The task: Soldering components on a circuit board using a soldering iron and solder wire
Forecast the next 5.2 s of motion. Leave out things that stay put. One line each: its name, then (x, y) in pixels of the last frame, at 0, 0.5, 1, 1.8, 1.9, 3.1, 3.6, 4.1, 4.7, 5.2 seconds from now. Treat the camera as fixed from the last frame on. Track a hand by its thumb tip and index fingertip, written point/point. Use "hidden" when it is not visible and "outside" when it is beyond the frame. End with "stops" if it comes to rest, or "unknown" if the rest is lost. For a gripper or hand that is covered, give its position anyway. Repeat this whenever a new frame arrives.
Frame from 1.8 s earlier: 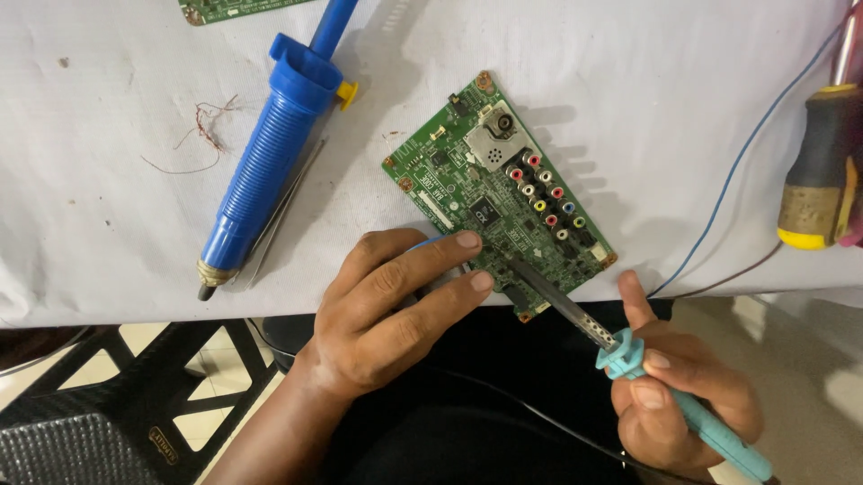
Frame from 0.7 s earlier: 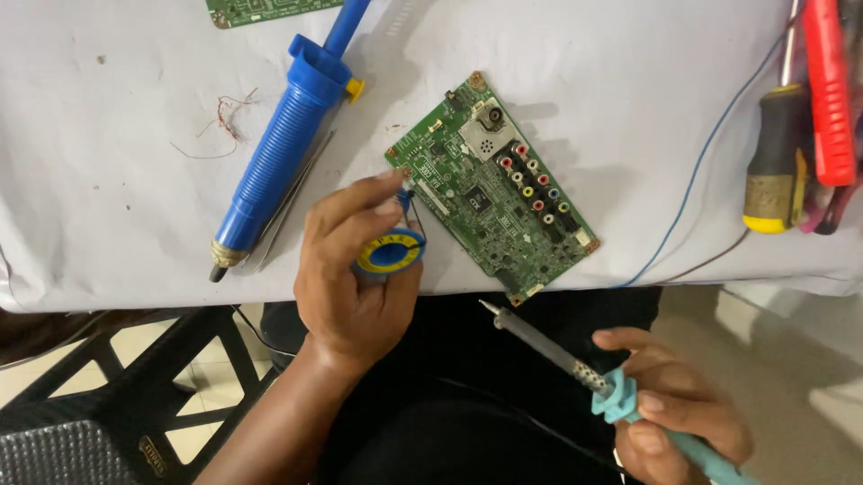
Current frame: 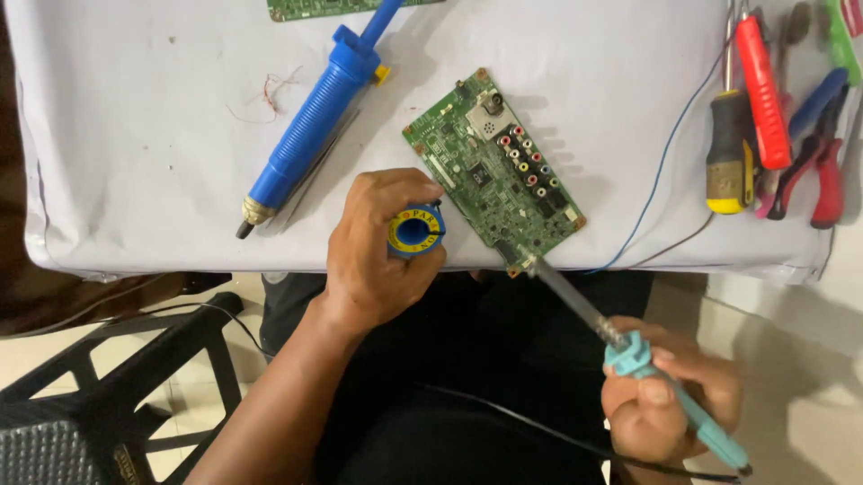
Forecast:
soldering iron with turquoise handle: (628, 356) (592, 302) (586, 299) (586, 299) (585, 299) (584, 297) (584, 297) (585, 298) (585, 297) (592, 301)
blue and yellow solder wire spool: (415, 232) (441, 229) stops
left hand: (426, 236)/(430, 198) (456, 221)/(455, 197) stops
right hand: (656, 380)/(655, 364) (614, 323)/(614, 308) (611, 319)/(611, 308) (608, 320)/(611, 307) (609, 319)/(610, 307) (608, 316)/(608, 304) (608, 316)/(607, 305) (607, 316)/(607, 306) (611, 318)/(609, 307) (616, 320)/(617, 306)

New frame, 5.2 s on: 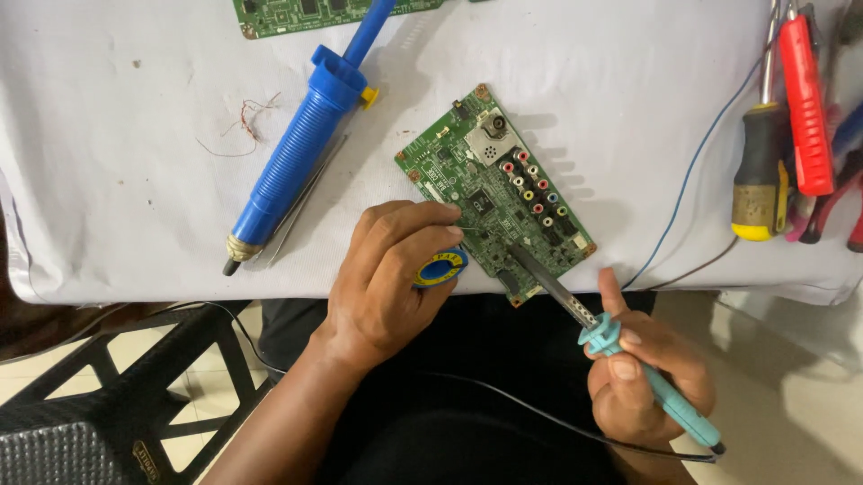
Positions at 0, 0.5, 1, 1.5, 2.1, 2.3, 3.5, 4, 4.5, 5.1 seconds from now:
soldering iron with turquoise handle: (601, 334) (631, 467) (645, 439) (630, 452) (615, 462) (612, 466) (614, 423) (605, 412) stops
blue and yellow solder wire spool: (440, 267) (378, 248) (351, 270) stops
left hand: (453, 251)/(450, 234) (413, 236)/(370, 223) (385, 319)/(347, 299) (461, 431)/(511, 454) (432, 406)/(462, 384) (412, 403)/(436, 382) (483, 447)/(447, 439) (431, 352)/(402, 324) (470, 463)/(445, 442) (457, 399)/(441, 388)
right hand: (627, 358)/(628, 341) outside/(661, 479) (665, 472)/(672, 449) (662, 476)/(659, 470) outside/(651, 477) outside/(650, 483) (654, 441)/(637, 442) (640, 413)/(632, 446) (645, 423)/(632, 440) (644, 434)/(632, 413)

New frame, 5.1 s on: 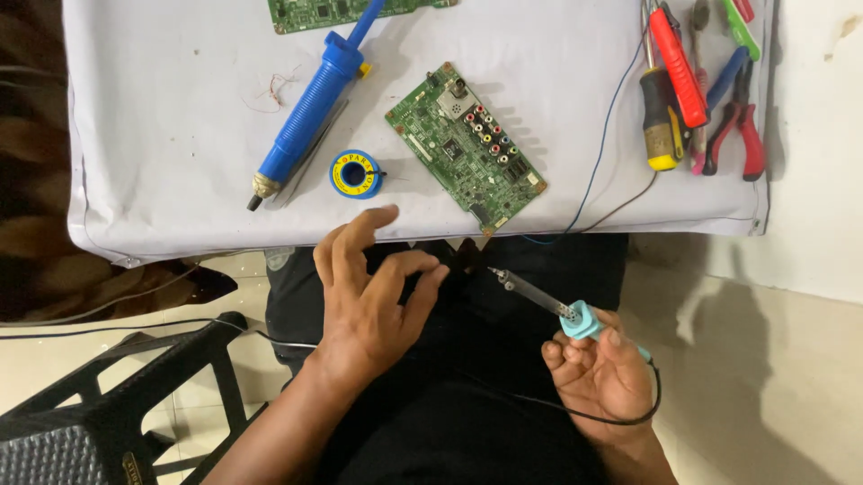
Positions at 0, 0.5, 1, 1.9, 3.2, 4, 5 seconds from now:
soldering iron with turquoise handle: (578, 321) (576, 323) (579, 332) (588, 272) (552, 222) stops
blue and yellow solder wire spool: (356, 175) (356, 175) (356, 175) (372, 159) (375, 174) stops
left hand: (442, 269)/(429, 258) (417, 249)/(416, 219) (384, 248)/(402, 218) (407, 152)/(405, 145) (429, 156)/(405, 162) stops
right hand: (609, 337)/(596, 318) (596, 353)/(603, 320) (590, 362)/(611, 336) (615, 267)/(587, 248) (572, 241)/(570, 216) stops

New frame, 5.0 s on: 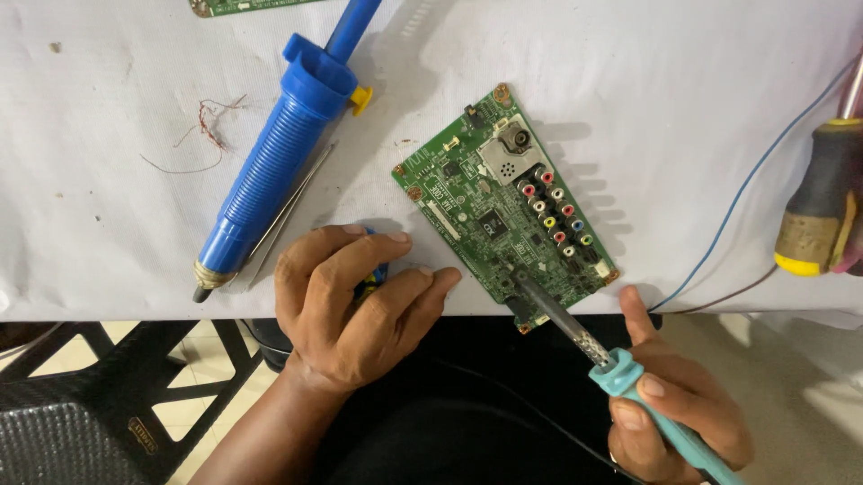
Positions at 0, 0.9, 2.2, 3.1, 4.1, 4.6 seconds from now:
soldering iron with turquoise handle: (618, 373) (622, 377) (618, 377) (620, 376) (639, 379) (662, 431)
blue and yellow solder wire spool: (368, 276) (368, 276) (369, 276) (369, 276) (372, 277) (367, 254)
left hand: (453, 269)/(415, 280) (452, 268)/(415, 278) (453, 266)/(415, 279) (450, 267)/(415, 279) (454, 268)/(416, 279) (393, 297)/(408, 286)
right hand: (643, 407)/(652, 388) (648, 410)/(655, 392) (644, 409)/(651, 395) (648, 408)/(653, 393) (665, 411)/(679, 397) (712, 477)/(689, 427)

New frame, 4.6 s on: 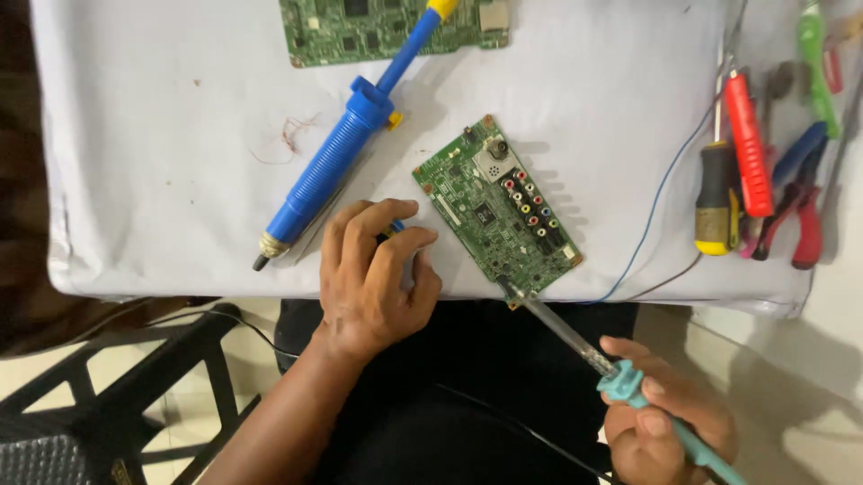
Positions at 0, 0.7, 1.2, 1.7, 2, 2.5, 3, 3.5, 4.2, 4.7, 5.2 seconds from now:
soldering iron with turquoise handle: (622, 383) (627, 379) (627, 393) (669, 470) outside outside (649, 484) (652, 401) (645, 327) (634, 322) (603, 316)
blue and yellow solder wire spool: (391, 232) (227, 100) (221, 115) stops
small green circuit board with RCA jacks: (498, 210) (498, 210) (515, 229) (497, 236) (478, 284) (422, 223) (490, 231) (486, 221) (464, 221) (468, 226) (474, 231)
left hand: (413, 250)/(425, 234) (235, 143)/(223, 87) (468, 183)/(530, 153) (455, 236)/(456, 201) (434, 336)/(442, 302) (377, 297)/(354, 259) (467, 342)/(446, 293) (475, 325)/(485, 259) (501, 324)/(477, 285) (481, 310)/(485, 269) (491, 305)/(488, 259)
right hand: (663, 413)/(641, 375) (664, 385)/(614, 370) (660, 407)/(627, 380) outside/(694, 477) outside outside outside (684, 444)/(685, 415) (664, 356)/(675, 339) (657, 348)/(664, 323) (623, 342)/(632, 326)

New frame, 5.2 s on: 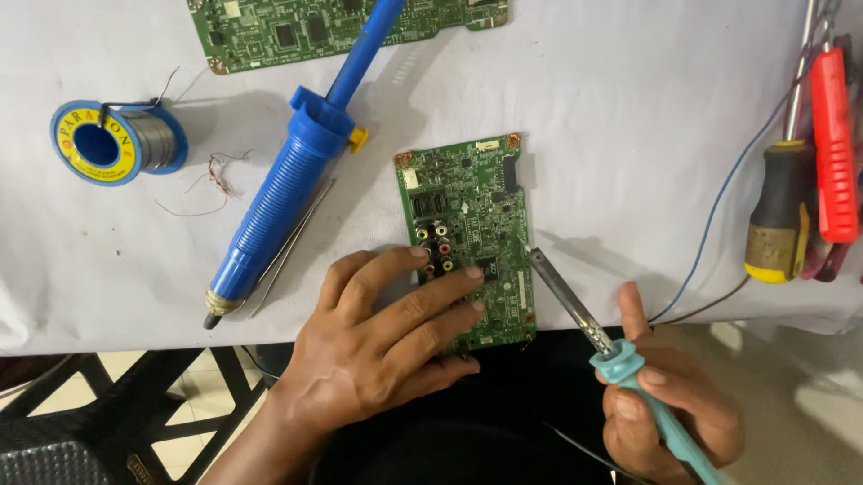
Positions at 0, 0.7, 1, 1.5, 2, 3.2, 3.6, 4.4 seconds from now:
soldering iron with turquoise handle: (618, 362) (604, 357) (604, 358) (607, 361) (604, 361) (604, 383) (604, 382) outside
right hand: (640, 398)/(652, 378) (626, 390)/(635, 376) (625, 392)/(630, 376) (632, 397)/(637, 379) (625, 392)/(632, 379) (630, 413)/(629, 399) (628, 413)/(632, 399) (665, 451)/(671, 402)

